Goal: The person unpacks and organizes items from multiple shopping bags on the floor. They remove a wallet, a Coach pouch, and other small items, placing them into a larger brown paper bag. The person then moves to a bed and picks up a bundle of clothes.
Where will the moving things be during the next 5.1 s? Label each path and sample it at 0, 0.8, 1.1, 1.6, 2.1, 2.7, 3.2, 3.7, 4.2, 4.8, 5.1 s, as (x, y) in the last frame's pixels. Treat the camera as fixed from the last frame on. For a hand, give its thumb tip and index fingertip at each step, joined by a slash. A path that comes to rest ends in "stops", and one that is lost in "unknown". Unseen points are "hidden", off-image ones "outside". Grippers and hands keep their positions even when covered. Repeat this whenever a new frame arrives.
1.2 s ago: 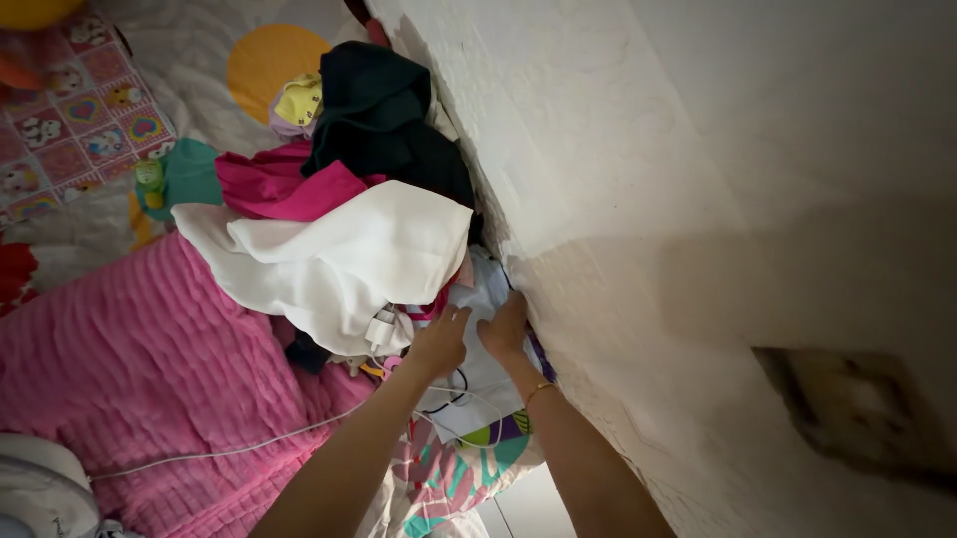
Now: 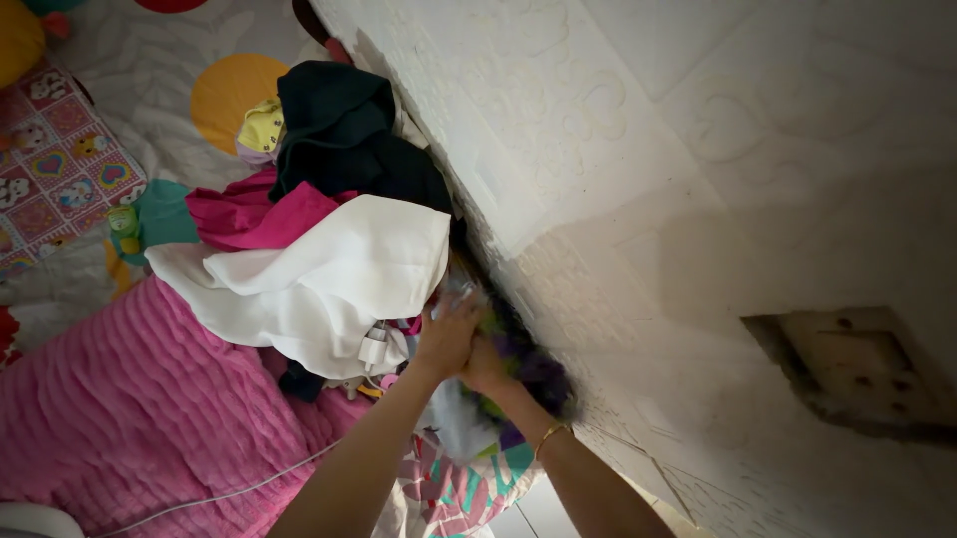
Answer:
stick broom with red handle: hidden hidden hidden hidden (469, 293) outside outside outside outside outside hidden
light blue garment: (455, 392) (452, 380) (432, 386) (424, 393) (396, 430) outside outside outside hidden hidden hidden
purple and green patterned cloth: (520, 374) (495, 381) (475, 376) (480, 377) (463, 418) outside outside outside hidden hidden hidden
left hand: (464, 336)/(479, 308) (458, 319)/(462, 303) (447, 321)/(453, 302) (439, 333)/(447, 304) (416, 378)/(423, 344) (420, 452)/(425, 427) (430, 531)/(445, 505) outside outside outside unknown
right hand: (449, 357)/(456, 347) (475, 279)/(486, 268) (470, 260)/(476, 261) (471, 261)/(475, 262) (484, 317)/(497, 321) outside outside outside outside outside outside

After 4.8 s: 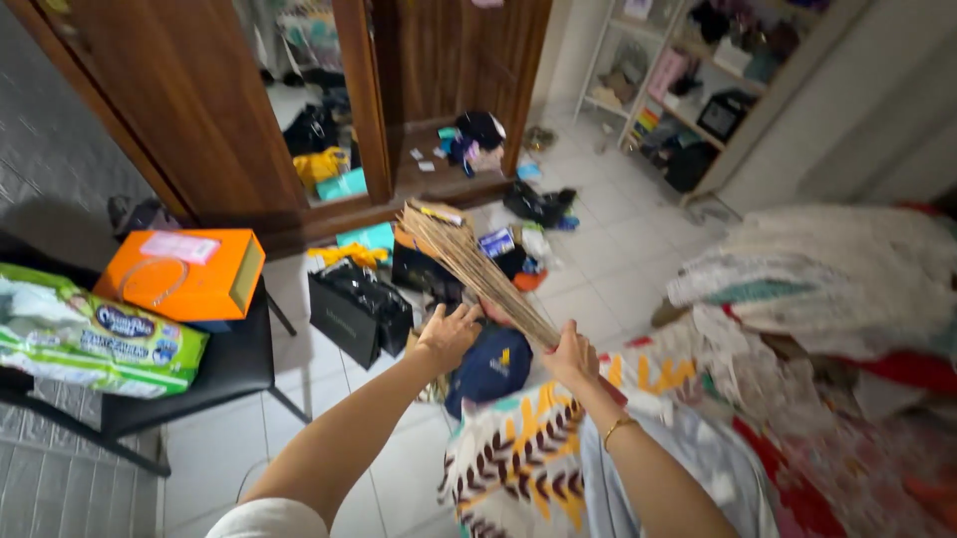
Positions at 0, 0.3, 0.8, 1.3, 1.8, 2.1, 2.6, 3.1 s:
stick broom with red handle: (498, 294) (468, 218) (469, 195) (523, 213) (607, 158) (629, 119) (557, 92) (520, 104)
left hand: (457, 347)/(473, 325) (435, 260)/(442, 246) (421, 224)/(428, 211) (486, 233)/(492, 224) (574, 155)/(578, 146) (592, 150)/(594, 141) (549, 127)/(544, 126) (515, 98)/(511, 112)
right hand: (549, 343)/(565, 329) (516, 266)/(530, 251) (506, 236)/(520, 221) (557, 263)/(572, 252) (637, 188)/(648, 175) (660, 140)/(666, 131) (593, 117)/(596, 105) (522, 110)/(522, 112)

